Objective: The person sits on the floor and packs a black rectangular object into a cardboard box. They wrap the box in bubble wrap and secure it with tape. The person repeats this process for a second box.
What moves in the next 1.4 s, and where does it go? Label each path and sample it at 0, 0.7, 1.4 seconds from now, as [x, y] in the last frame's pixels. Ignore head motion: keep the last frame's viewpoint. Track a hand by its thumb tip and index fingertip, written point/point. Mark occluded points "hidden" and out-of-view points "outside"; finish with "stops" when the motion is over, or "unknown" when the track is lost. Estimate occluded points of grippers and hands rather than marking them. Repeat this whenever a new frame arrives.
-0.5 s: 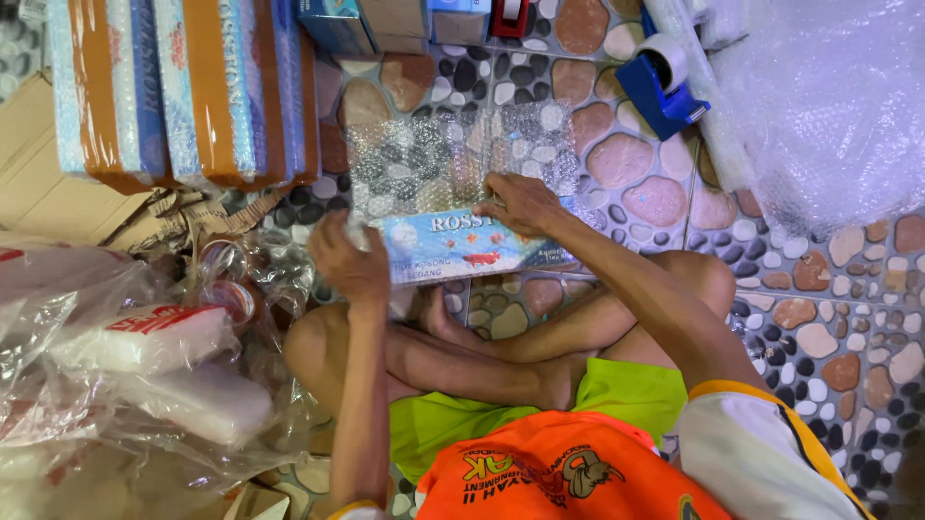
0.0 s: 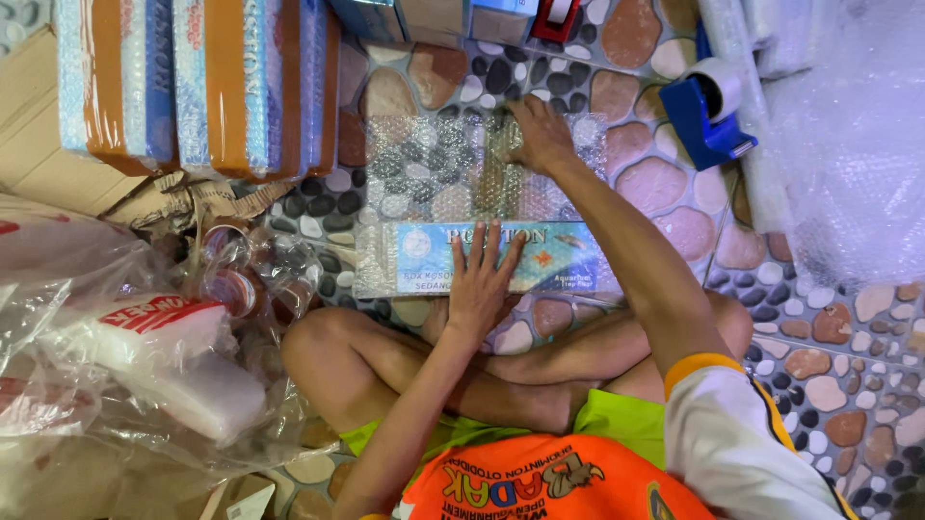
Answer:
light blue Rosston box: [499, 257] [475, 261] [479, 256]
clear bubble wrap sheet: [484, 195] [476, 258] [475, 256]
left hand: [509, 286]/[519, 238] [506, 294]/[498, 243] [503, 288]/[504, 248]
right hand: [507, 159]/[507, 113] [526, 242]/[522, 242] [552, 238]/[548, 237]

